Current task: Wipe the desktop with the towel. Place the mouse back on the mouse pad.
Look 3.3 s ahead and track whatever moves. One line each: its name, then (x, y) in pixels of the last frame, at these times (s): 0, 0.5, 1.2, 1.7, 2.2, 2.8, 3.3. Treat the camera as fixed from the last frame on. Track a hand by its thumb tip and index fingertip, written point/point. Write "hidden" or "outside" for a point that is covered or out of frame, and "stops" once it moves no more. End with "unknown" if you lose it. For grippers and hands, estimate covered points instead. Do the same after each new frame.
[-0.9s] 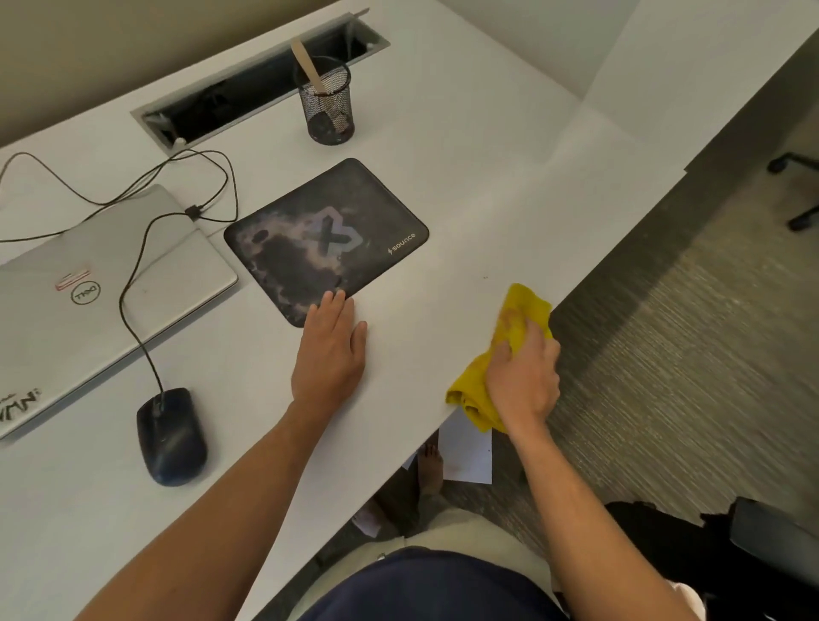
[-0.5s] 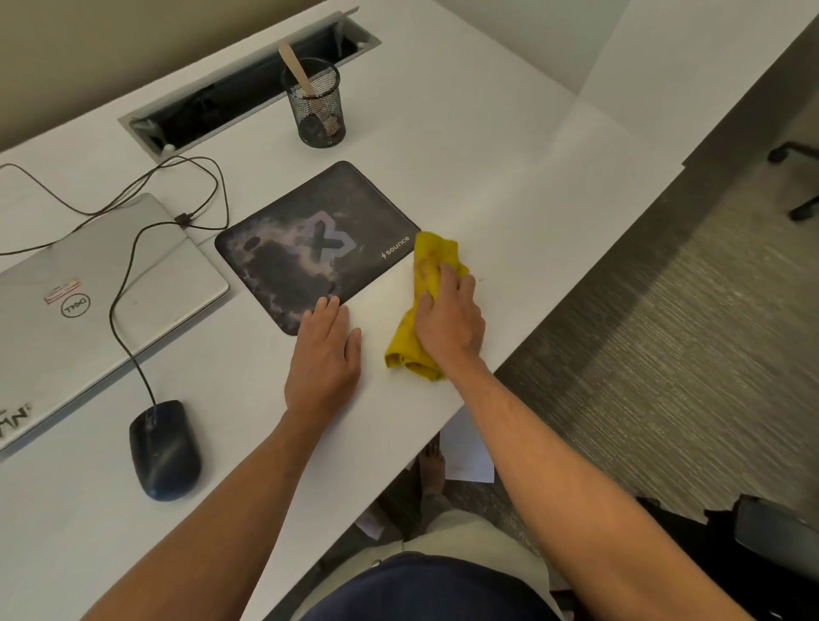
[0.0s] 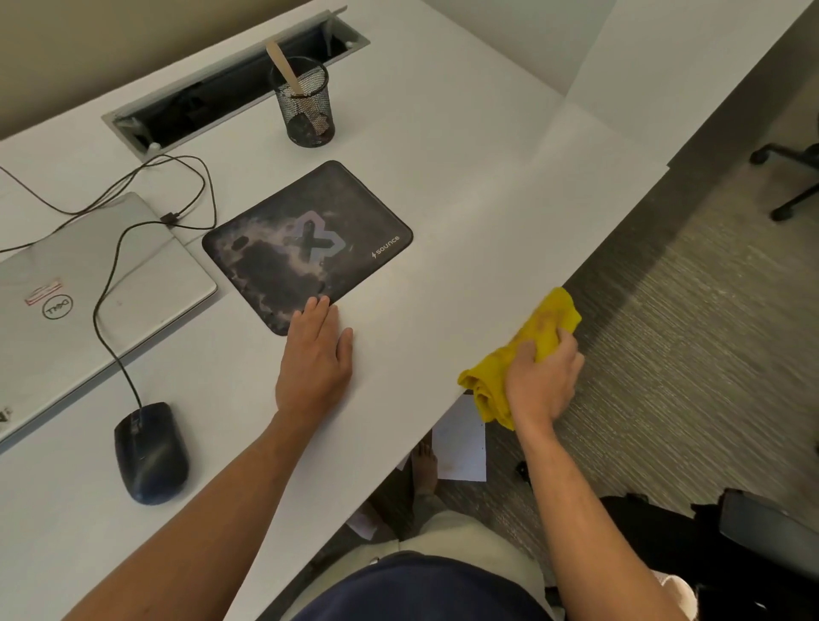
yellow towel: (522, 357) (488, 333) (514, 295) (437, 227) (430, 198) (437, 187) (437, 187)
black wired mouse: (151, 452) (151, 452) (151, 452) (151, 452) (153, 451) (209, 353) (292, 243)
left hand: (346, 328)/(329, 302) (344, 327)/(326, 300) (345, 328)/(326, 302) (285, 337)/(262, 320) (194, 422)/(122, 415) (232, 331)/(144, 330) (316, 234)/(262, 219)
right hand: (534, 341)/(561, 328) (496, 317)/(519, 293) (513, 281)/(530, 258) (431, 217)/(437, 192) (423, 192)/(420, 165) (374, 242)/(371, 216) (375, 247)/(373, 220)

